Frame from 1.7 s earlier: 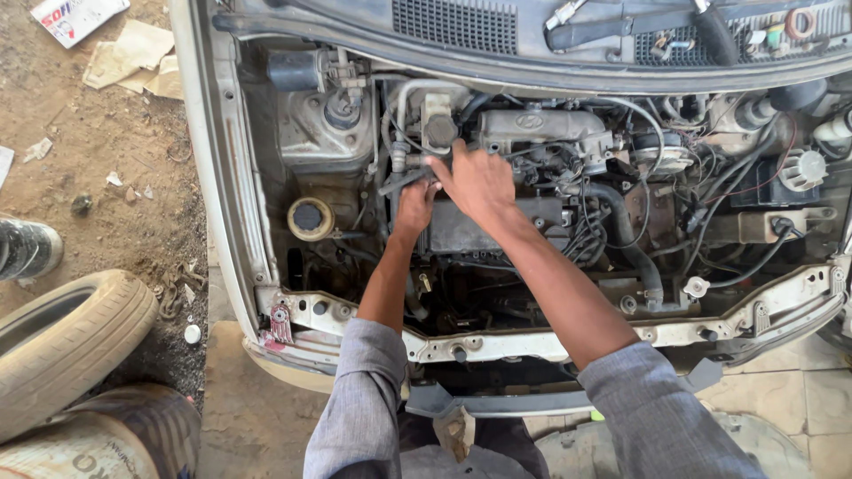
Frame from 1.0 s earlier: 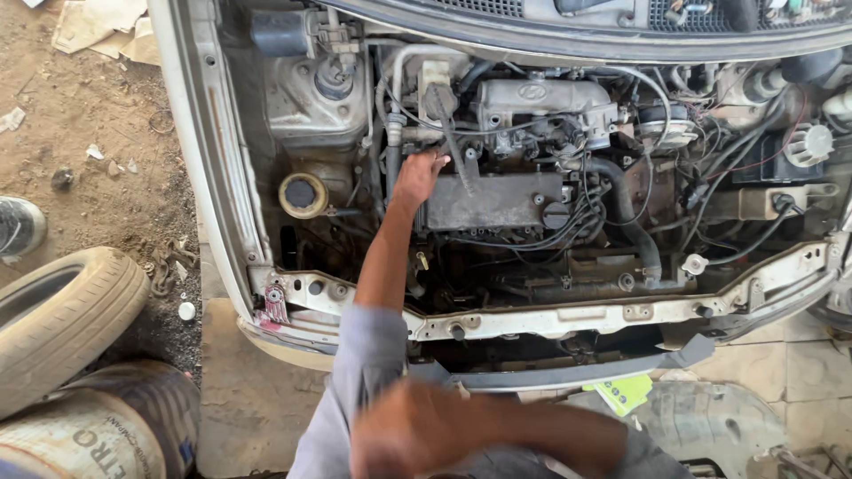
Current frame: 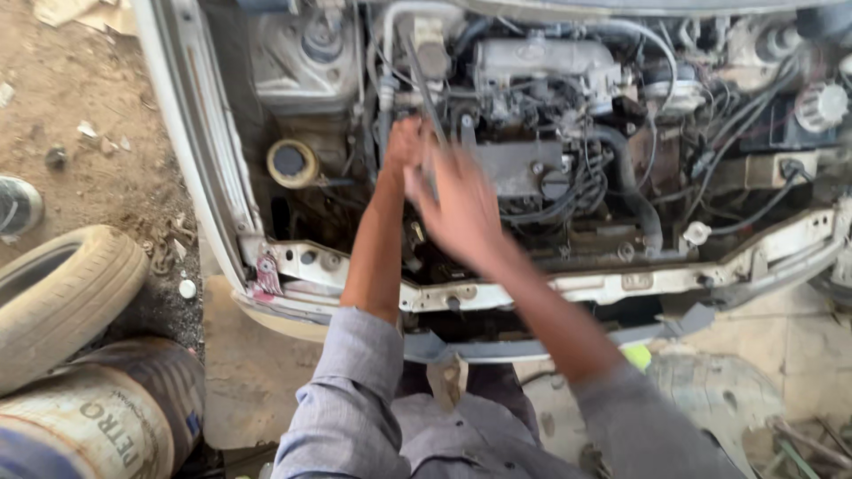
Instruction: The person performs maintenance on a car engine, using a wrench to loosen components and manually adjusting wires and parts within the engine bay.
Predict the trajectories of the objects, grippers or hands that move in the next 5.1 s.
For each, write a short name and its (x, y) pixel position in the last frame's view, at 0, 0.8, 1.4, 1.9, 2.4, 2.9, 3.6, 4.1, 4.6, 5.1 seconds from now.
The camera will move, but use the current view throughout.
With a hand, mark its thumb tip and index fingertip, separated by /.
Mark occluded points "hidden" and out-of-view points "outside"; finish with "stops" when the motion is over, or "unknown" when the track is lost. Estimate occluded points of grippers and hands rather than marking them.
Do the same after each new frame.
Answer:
dark metal T-handle socket wrench: (426, 101) (411, 80) (431, 86) (423, 90) (418, 132) (428, 104) (420, 115) (434, 121) (431, 107) (438, 111)
left hand: (429, 125)/(425, 126) outside/(697, 474) (637, 416)/(647, 386) (541, 331)/(552, 312) (434, 129)/(431, 115) (431, 126)/(429, 116) (436, 137)/(437, 132) (444, 128)/(438, 125) (432, 126)/(431, 117) (436, 134)/(432, 127)
right hand: (410, 201)/(428, 167) (422, 114)/(411, 56) (435, 100)/(434, 40) (431, 100)/(434, 57) (438, 122)/(435, 118) (435, 115)/(428, 101) (436, 140)/(418, 134) (446, 130)/(430, 115) (433, 128)/(435, 88) (437, 129)/(436, 110)

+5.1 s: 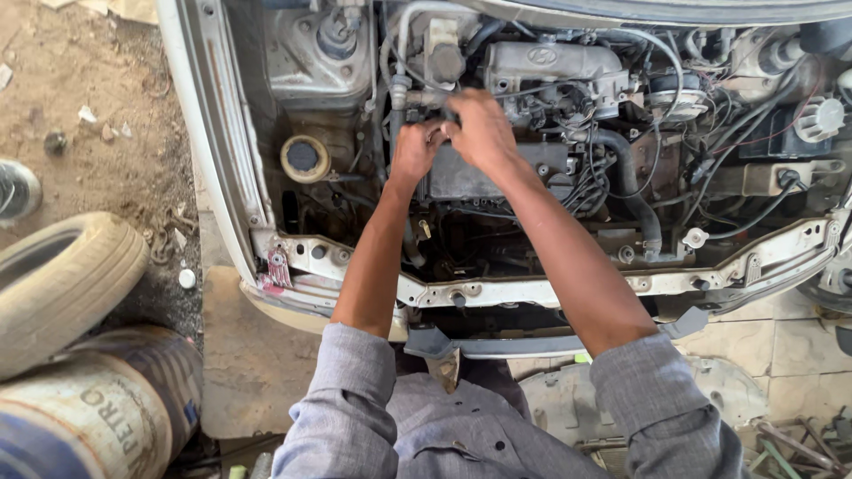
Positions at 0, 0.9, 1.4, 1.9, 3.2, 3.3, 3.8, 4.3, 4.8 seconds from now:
dark metal T-handle socket wrench: (447, 114) (430, 144) (428, 142) hidden (526, 129) (555, 114) (560, 116) (553, 107) (525, 118)
left hand: (443, 137)/(440, 131) (432, 141)/(430, 141) (438, 145)/(439, 139) (430, 149)/(430, 148) (394, 264)/(381, 252) stops
right hand: (447, 132)/(446, 113) (430, 129)/(466, 119) (438, 136)/(445, 133) (438, 155)/(424, 149) (522, 143)/(529, 133) (547, 140)/(556, 134) (551, 138)/(563, 134) (544, 119)/(548, 123) (529, 134)/(535, 125)

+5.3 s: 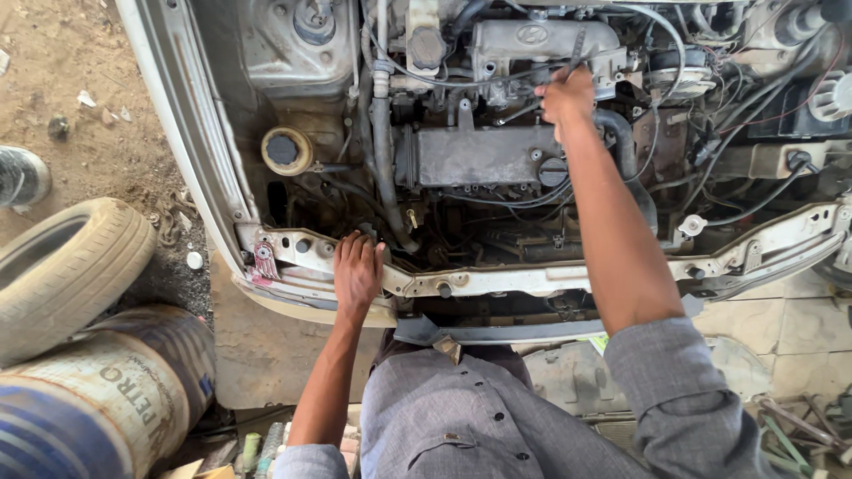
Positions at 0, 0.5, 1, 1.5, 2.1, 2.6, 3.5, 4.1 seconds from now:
dark metal T-handle socket wrench: (564, 77) (538, 92) (539, 87) (532, 75) (541, 86) (549, 84) (534, 101) (530, 105)
left hand: (381, 244)/(371, 239) (380, 244)/(369, 239) (378, 244)/(368, 241) (427, 191)/(425, 177) (567, 59)/(545, 57) (562, 81)/(532, 76) (559, 80)/(527, 84) (558, 78)/(526, 83)
right hand: (552, 89)/(556, 77) (537, 113)/(536, 104) (532, 102)/(534, 99) (524, 81)/(539, 81) (541, 90)/(550, 89) (531, 98)/(541, 108) (530, 109)/(543, 114) (531, 108)/(543, 112)

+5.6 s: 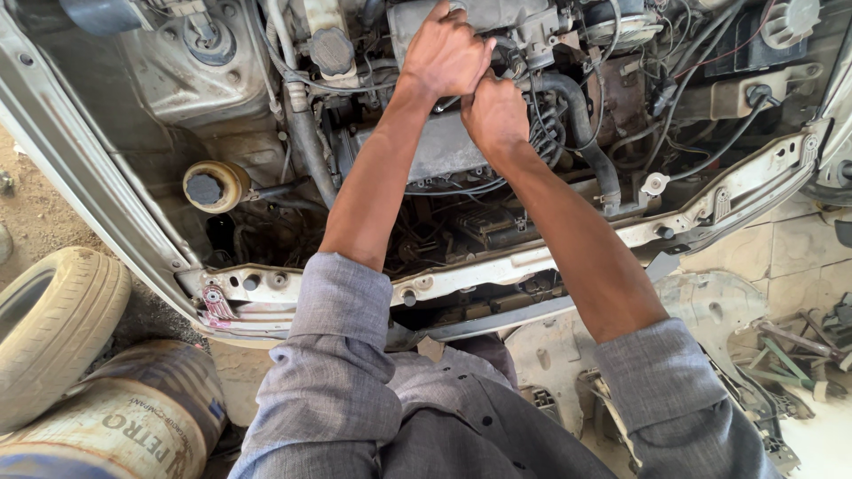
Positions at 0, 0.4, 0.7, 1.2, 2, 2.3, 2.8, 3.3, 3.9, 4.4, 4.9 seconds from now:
dark metal T-handle socket wrench: (469, 85) (435, 60) (445, 100) (474, 123) (480, 91) (464, 79) (466, 82) (471, 84) (473, 85) (474, 86) (485, 90)
left hand: (489, 48)/(457, 60) (435, 57)/(422, 79) (451, 105)/(435, 111) (481, 131)/(473, 131) (484, 131)/(491, 115) (467, 125)/(450, 95) (468, 91)/(467, 79) (480, 90)/(475, 76) (474, 99)/(470, 91) (473, 96)/(476, 98) (480, 112)/(483, 101)
right hand: (468, 90)/(483, 88) (447, 92)/(457, 80) (456, 115)/(471, 85) (472, 127)/(480, 96) (470, 111)/(481, 94) (478, 99)/(472, 81) (495, 78)/(500, 68) (481, 64)/(505, 82) (483, 104)/(457, 89) (472, 97)/(521, 46) (489, 105)/(481, 71)

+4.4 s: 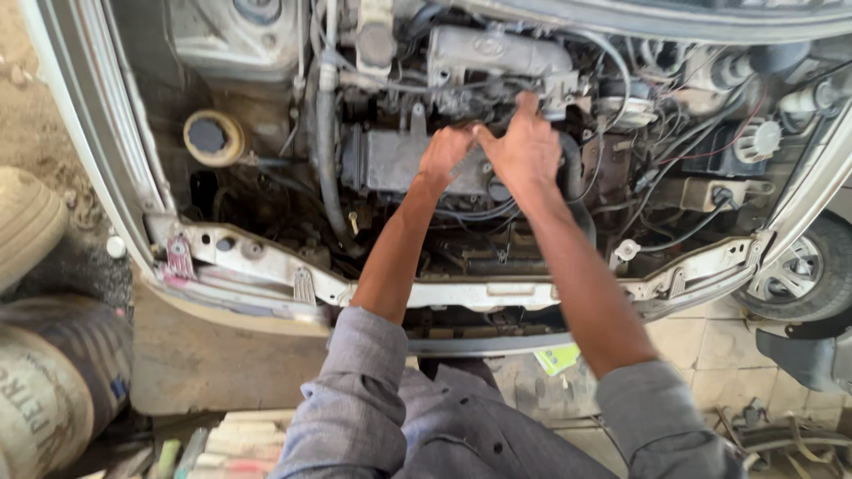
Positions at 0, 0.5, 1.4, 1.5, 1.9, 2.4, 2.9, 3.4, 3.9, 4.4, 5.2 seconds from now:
dark metal T-handle socket wrench: (479, 125) (488, 131) (451, 141) (457, 121) (461, 131) (463, 129) (467, 144) (481, 127) (472, 137) (463, 142) (454, 158)
left hand: (474, 135)/(476, 138) (478, 150)/(482, 142) (453, 151)/(453, 135) (444, 145)/(448, 127) (460, 139)/(459, 131) (456, 145)/(455, 133) (457, 144)/(466, 130) (463, 141)/(464, 128) (464, 143)/(469, 127) (470, 147)/(469, 136) (471, 157)/(470, 143)
right hand: (479, 131)/(530, 99) (491, 143)/(491, 111) (452, 132)/(479, 116) (455, 136)/(465, 106) (492, 139)/(490, 121) (456, 134)/(476, 111) (489, 146)/(484, 123) (479, 152)/(482, 114) (493, 140)/(511, 123) (477, 150)/(463, 141) (471, 154)/(456, 149)

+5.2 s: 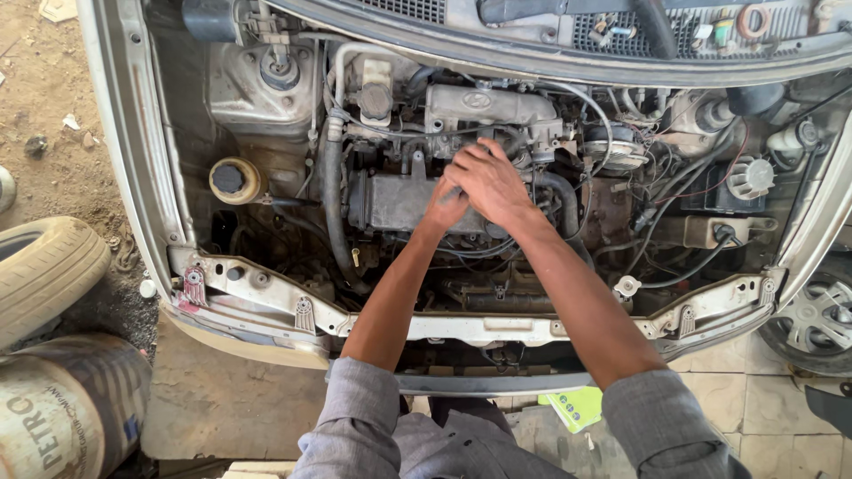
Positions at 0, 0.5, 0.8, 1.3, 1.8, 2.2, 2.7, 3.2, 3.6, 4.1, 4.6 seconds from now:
dark metal T-handle socket wrench: (455, 190) (472, 171) (471, 193) (464, 170) (469, 165) (484, 159) (471, 179) (475, 167) (478, 165) (477, 164) (489, 162)
left hand: (473, 191)/(471, 178) (476, 180)/(473, 168) (475, 189)/(481, 170) (477, 176)/(477, 163) (475, 174)/(468, 159) (473, 179)/(477, 159) (483, 179)/(487, 163) (481, 171)/(478, 158) (481, 177)/(478, 169) (480, 178)/(475, 172) (484, 175)/(479, 163)
right hand: (470, 185)/(455, 180) (484, 180)/(474, 151) (485, 187)/(465, 170) (493, 178)/(478, 167) (483, 178)/(477, 157) (491, 161)/(502, 148) (493, 180)/(475, 169) (474, 165)/(486, 156) (497, 177)/(488, 150) (482, 173)/(482, 154) (490, 168)/(496, 149)

